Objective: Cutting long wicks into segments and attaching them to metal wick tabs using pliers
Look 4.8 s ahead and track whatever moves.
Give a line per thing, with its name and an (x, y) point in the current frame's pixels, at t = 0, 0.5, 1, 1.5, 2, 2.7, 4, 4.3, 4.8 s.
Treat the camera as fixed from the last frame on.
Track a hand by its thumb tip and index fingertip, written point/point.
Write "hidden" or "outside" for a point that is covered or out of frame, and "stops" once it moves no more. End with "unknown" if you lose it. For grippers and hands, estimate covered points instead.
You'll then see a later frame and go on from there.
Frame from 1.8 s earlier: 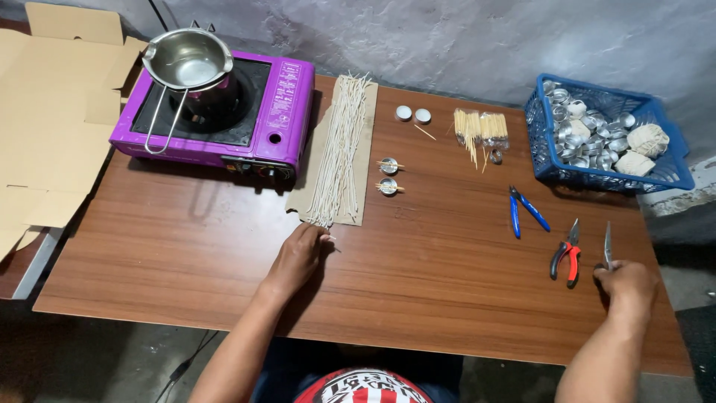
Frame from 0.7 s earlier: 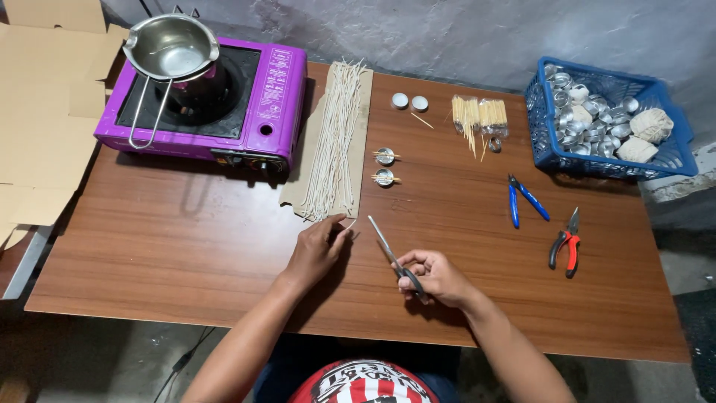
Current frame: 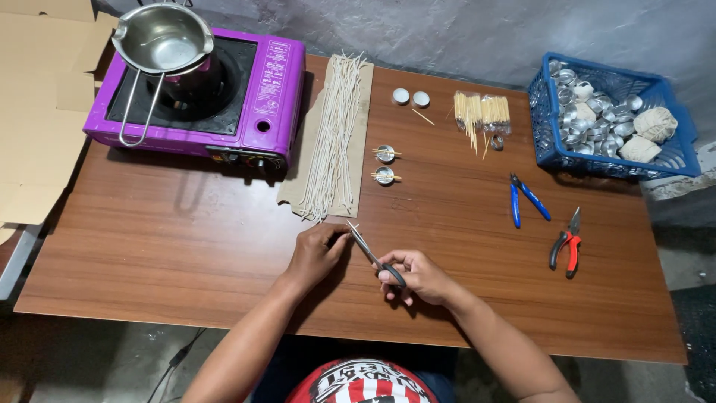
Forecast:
right hand: (379, 278)/(375, 270) (377, 280)/(372, 269) (377, 280)/(373, 269) (374, 281)/(372, 269) (374, 282)/(372, 269) (375, 281)/(373, 269) (364, 276)/(364, 266) stops

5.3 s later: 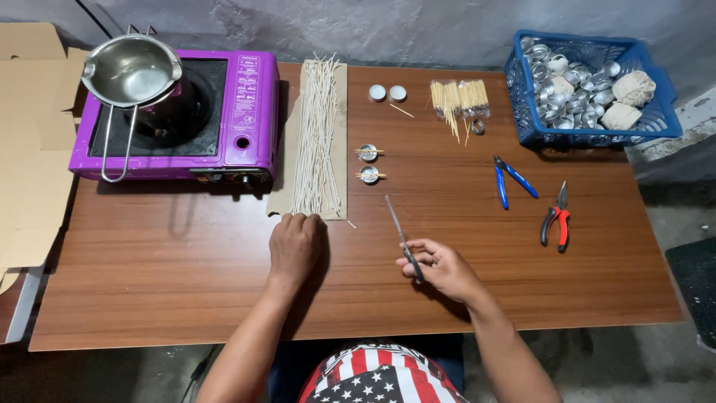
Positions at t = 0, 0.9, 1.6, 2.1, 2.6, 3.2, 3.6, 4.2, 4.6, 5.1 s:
black-handled scissors: (405, 245) (602, 207) (589, 210) stops
left hand: (318, 222)/(315, 219) (318, 217)/(322, 224) (330, 225)/(331, 223) stops
right hand: (404, 271)/(404, 246) (598, 219)/(598, 216) (587, 227)/(583, 222) (467, 146)/(469, 141) (443, 120)/(450, 117) (450, 122)/(448, 127) (454, 121)/(454, 127) (455, 128)/(452, 128) (455, 129)/(455, 127) (466, 150)/(462, 151)

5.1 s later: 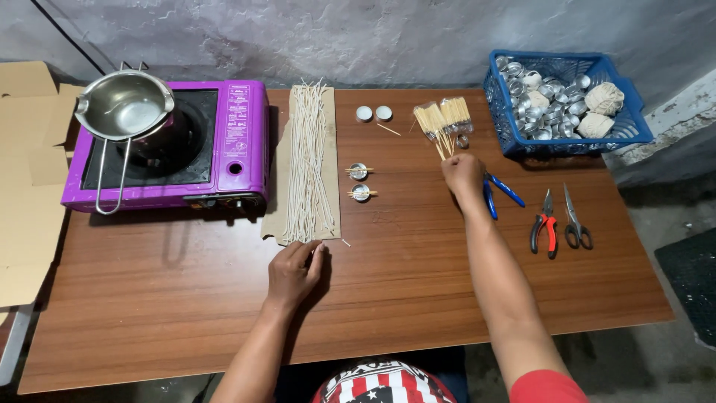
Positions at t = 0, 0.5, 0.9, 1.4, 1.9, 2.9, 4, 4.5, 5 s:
pair of wooden toothpicks: (444, 154) (373, 218) (367, 238) (370, 241) (370, 244) (370, 241) (369, 241) (370, 249) (366, 255)
left hand: (321, 247)/(321, 244) (362, 229)/(359, 211) (364, 233)/(360, 220) (368, 239)/(363, 223) (368, 239)/(364, 223) (364, 236)/(357, 223) (362, 238)/(355, 229) (365, 249)/(365, 242) (363, 257)/(360, 254)
right hand: (450, 165)/(447, 166) (382, 233)/(379, 228) (373, 248)/(370, 243) (375, 254)/(372, 248) (375, 254)/(372, 248) (376, 248)/(373, 243) (376, 246)/(374, 241) (377, 253)/(375, 250) (374, 262)/(373, 258)

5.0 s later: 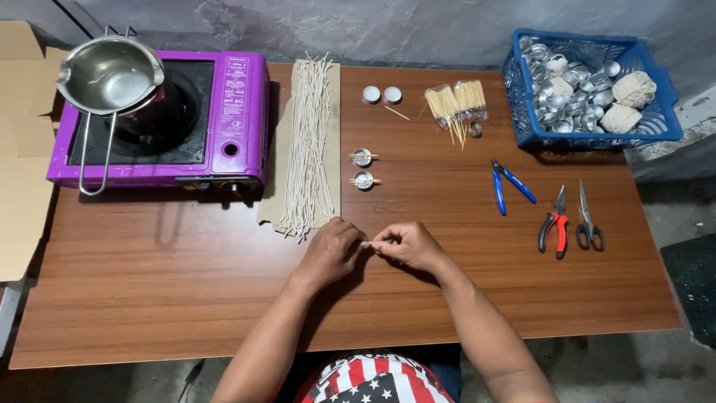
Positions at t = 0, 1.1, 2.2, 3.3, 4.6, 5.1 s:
pair of wooden toothpicks: (368, 243) (378, 237) (371, 220) (375, 229) (370, 242) (365, 230)
left hand: (365, 246)/(361, 241) (372, 237)/(371, 235) (366, 227)/(366, 226) (368, 231)/(369, 230) (367, 244)/(364, 243) (359, 232)/(359, 232)
right hand: (376, 251)/(375, 247) (397, 225)/(392, 218) (383, 227)/(383, 214) (372, 240)/(371, 236) (375, 240)/(374, 238) (368, 237)/(363, 232)

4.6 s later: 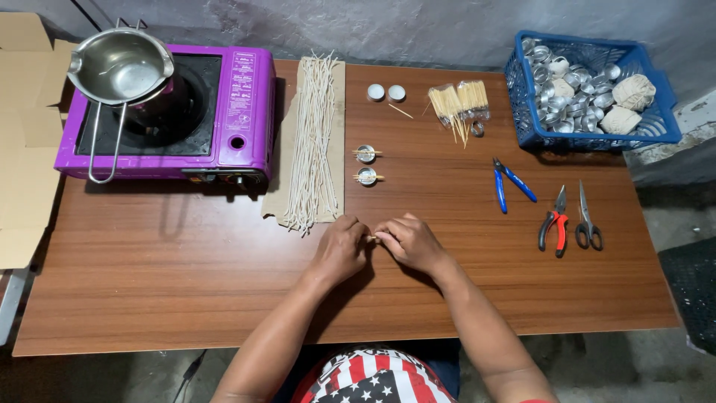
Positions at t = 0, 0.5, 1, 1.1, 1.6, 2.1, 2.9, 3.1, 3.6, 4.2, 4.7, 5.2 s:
pair of wooden toothpicks: (371, 237) (367, 225) (369, 223) (370, 223) (376, 235) (377, 247) (369, 225) (369, 222) (371, 222) (377, 240) (374, 247) (366, 237)
left hand: (369, 240)/(366, 239) (361, 228)/(361, 228) (365, 226)/(365, 226) (366, 226)/(366, 226) (370, 239)/(371, 236) (370, 246)/(371, 246) (361, 227)/(362, 227) (363, 225)/(365, 223) (369, 228)/(369, 226) (368, 246)/(370, 243) (365, 248)/(365, 248) (364, 239)/(364, 238)

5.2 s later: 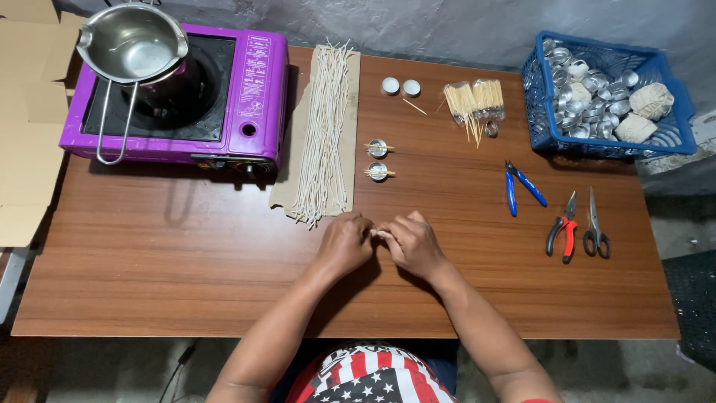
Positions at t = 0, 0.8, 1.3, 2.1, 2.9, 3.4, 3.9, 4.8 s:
pair of wooden toothpicks: (375, 233) (379, 218) (383, 226) (380, 238) (381, 218) (381, 217) (384, 219) (389, 219)
left hand: (372, 235)/(372, 234) (372, 223)/(375, 221) (375, 229)/(378, 227) (377, 238)/(376, 242) (374, 223)/(378, 220) (376, 221)/(377, 218) (378, 224)/(380, 221) (386, 224)/(386, 221)
right hand: (381, 233)/(379, 230) (382, 225)/(380, 224) (386, 227)/(381, 227) (388, 234)/(381, 230) (385, 226)/(381, 225) (384, 227)/(386, 219) (391, 222)/(387, 220) (427, 216)/(423, 209)

